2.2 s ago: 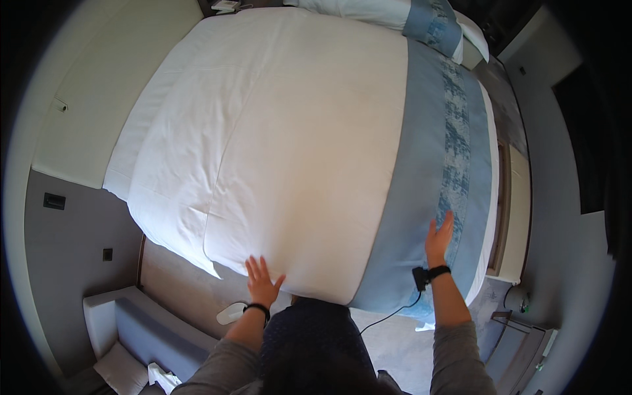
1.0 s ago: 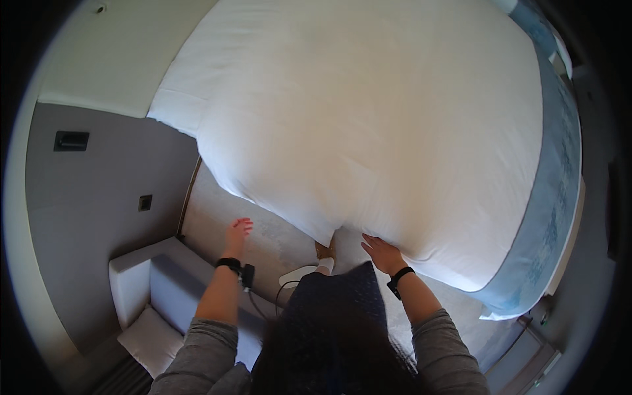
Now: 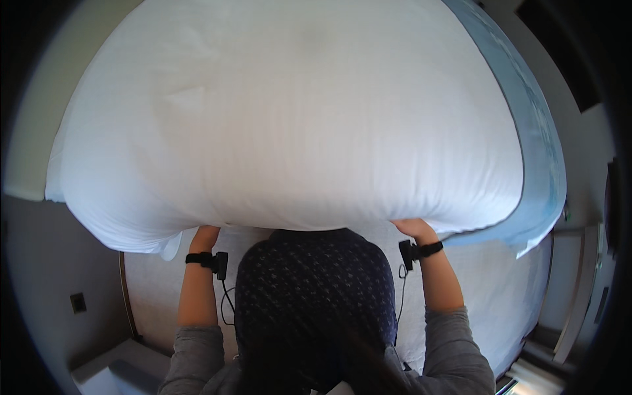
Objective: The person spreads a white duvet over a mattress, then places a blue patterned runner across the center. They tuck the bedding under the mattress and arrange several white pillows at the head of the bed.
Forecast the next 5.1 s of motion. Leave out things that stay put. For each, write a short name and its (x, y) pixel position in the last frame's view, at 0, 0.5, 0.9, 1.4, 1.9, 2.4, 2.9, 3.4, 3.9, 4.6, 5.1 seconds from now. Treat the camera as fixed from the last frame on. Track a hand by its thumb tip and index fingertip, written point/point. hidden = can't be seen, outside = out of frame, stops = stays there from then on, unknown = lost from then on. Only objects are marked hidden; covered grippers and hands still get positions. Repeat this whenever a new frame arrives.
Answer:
white duvet: (306, 123) (337, 124) (322, 126) (326, 121) (341, 103) (275, 120) (235, 113) (236, 109) (243, 112) (246, 132) (254, 132)
left hand: (230, 212)/(223, 197) (194, 213)/(206, 207) (185, 230)/(186, 221) (197, 201)/(202, 197) (197, 218)/(202, 218) (149, 269)/(158, 258) (127, 249)/(134, 242) (142, 244)/(145, 242) (156, 247)/(158, 242) (134, 250)/(140, 239) (157, 223)/(152, 218)
right hand: (382, 214)/(382, 197) (401, 230)/(394, 226) (448, 220)/(438, 209) (442, 218)/(427, 221) (434, 215)/(430, 211) (344, 246)/(340, 239) (244, 239)/(237, 229) (260, 219)/(255, 211) (271, 212)/(267, 204) (262, 237)/(263, 224) (263, 218)/(268, 207)

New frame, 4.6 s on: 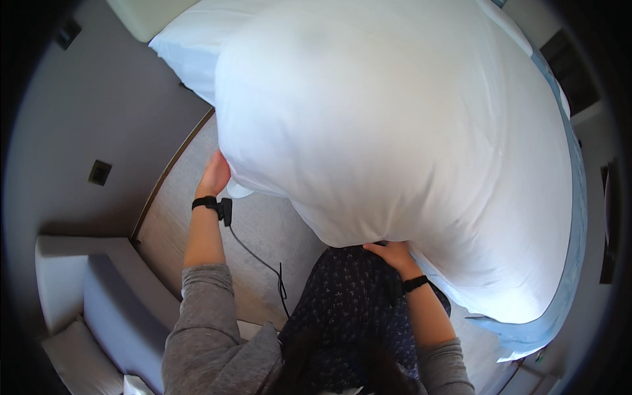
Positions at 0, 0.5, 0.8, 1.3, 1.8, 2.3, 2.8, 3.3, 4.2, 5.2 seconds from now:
white duvet: (405, 143) (404, 145) (427, 143) (456, 147) (471, 155) (519, 210) (453, 162) (465, 173) (441, 156) (502, 215)
left hand: (219, 152)/(230, 146) (254, 144)/(252, 135) (244, 146)/(243, 139) (296, 211)/(290, 203) (357, 206)/(363, 186) (465, 247)/(470, 244) (439, 265)/(441, 254) (344, 261)/(352, 265) (229, 170)/(232, 163) (221, 211)/(212, 208)
right hand: (372, 241)/(375, 229) (373, 222)/(380, 216) (365, 219)/(366, 221) (361, 238)/(369, 230) (423, 260)/(417, 246) (481, 296)/(472, 279) (456, 272)/(449, 264) (416, 316)/(419, 306) (376, 252)/(381, 263) (461, 287)/(458, 274)

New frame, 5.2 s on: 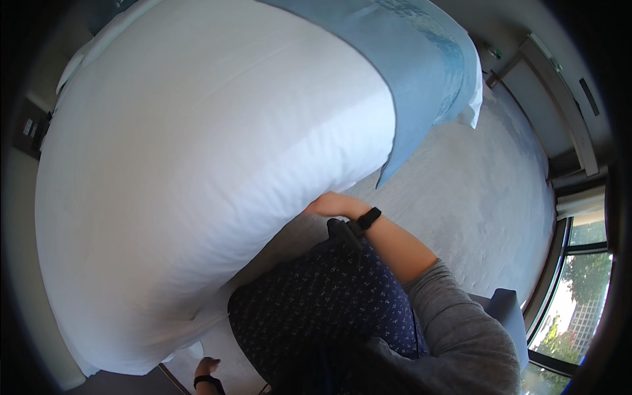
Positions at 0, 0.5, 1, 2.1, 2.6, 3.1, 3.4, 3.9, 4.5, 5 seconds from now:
white duvet: (222, 148) (239, 104) (239, 129) (241, 103) (198, 69) (198, 69) (198, 69) (401, 42) (430, 63) (435, 59)
blue patterned bed runner: (415, 54) (415, 54) (415, 54) (415, 54) (415, 54) (415, 54) (415, 54) (415, 54) (415, 54) (382, 79)
left hand: (219, 358)/(217, 363) (250, 195)/(231, 165) (292, 237)/(297, 220) (316, 200)/(294, 135) (277, 242)/(261, 158) (465, 148)/(453, 155) (492, 94)/(473, 99) (494, 118)/(479, 118) (476, 113)/(469, 117) (461, 116)/(447, 111)
right hand: (298, 212)/(292, 203) (284, 203)/(265, 177) (356, 212)/(348, 205) (339, 178)/(336, 178) (506, 190)/(493, 193) (506, 146)/(499, 154) (503, 94)/(501, 91) (482, 83)/(465, 83) (468, 82)/(455, 84) (485, 82)/(468, 81)

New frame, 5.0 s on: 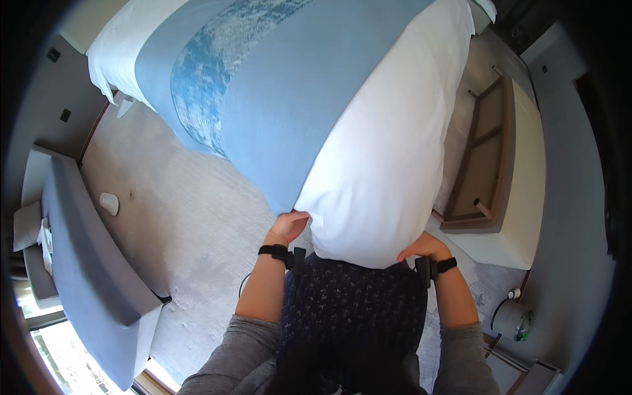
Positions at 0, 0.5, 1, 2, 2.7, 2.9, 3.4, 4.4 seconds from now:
white duvet: (380, 148) (383, 134) (372, 135) (387, 102) (378, 119) (380, 123) (396, 157) (418, 50)
blue patterned bed runner: (232, 69) (235, 68) outside stops
left hand: (307, 214)/(310, 194) (308, 197)/(291, 180) (294, 205)/(287, 198) (275, 210)/(273, 211) (347, 236)/(340, 224) (323, 240)/(314, 230) (302, 204)/(282, 186) (350, 254)/(350, 249)
right hand: (398, 252)/(391, 224) (379, 206)/(381, 186) (436, 182)/(423, 168) (417, 205)/(422, 200) (352, 224)/(338, 219) (351, 224)/(352, 207) (373, 225)/(380, 208) (428, 197)/(438, 184)

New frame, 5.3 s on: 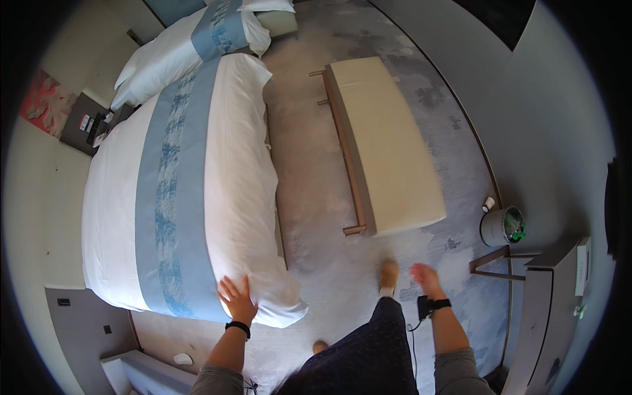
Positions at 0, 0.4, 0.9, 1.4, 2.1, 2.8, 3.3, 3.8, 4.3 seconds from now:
white duvet: (232, 188) (232, 188) (232, 188) (232, 188) (237, 159) (247, 160) (236, 174) (233, 152) (247, 123)
cream upholstered bench: (385, 143) (385, 143) (382, 149) (347, 152) (338, 162) (347, 164) stops
left hand: (255, 303)/(243, 277) (349, 264)/(343, 261) (397, 222)/(379, 203) (321, 217)/(317, 219) (259, 173)/(258, 173) (271, 183)/(264, 187) (270, 225)/(268, 232) (265, 177)/(261, 175) (256, 131)/(254, 138)
right hand: (416, 267)/(411, 266) (445, 214)/(451, 217) (426, 186)/(440, 191) (364, 209)/(380, 198) (307, 246)/(297, 224) (320, 189)/(319, 191) (255, 126)/(251, 126) (279, 122)/(275, 124) (253, 102)/(252, 108)

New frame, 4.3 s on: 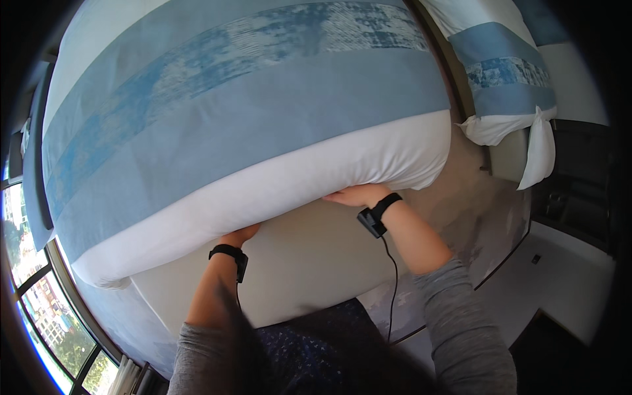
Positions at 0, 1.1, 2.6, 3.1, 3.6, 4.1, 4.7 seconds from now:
white duvet: (286, 183) (318, 177) (388, 164) outside stops
second white duvet: (479, 12) (479, 12) (479, 12) (479, 12) (479, 12) (500, 130) (498, 134)
left hand: (267, 210)/(262, 197) (331, 222)/(331, 208) (401, 187)/(392, 177) (447, 227)/(442, 230) (467, 153)/(465, 154) (466, 126)/(463, 122) (463, 138)/(464, 132)
right hand: (326, 196)/(322, 182) (405, 180)/(401, 171) (445, 160)/(438, 162) (463, 184)/(463, 181) (490, 179)/(485, 180) (489, 161)/(486, 161) (499, 152)/(493, 149)

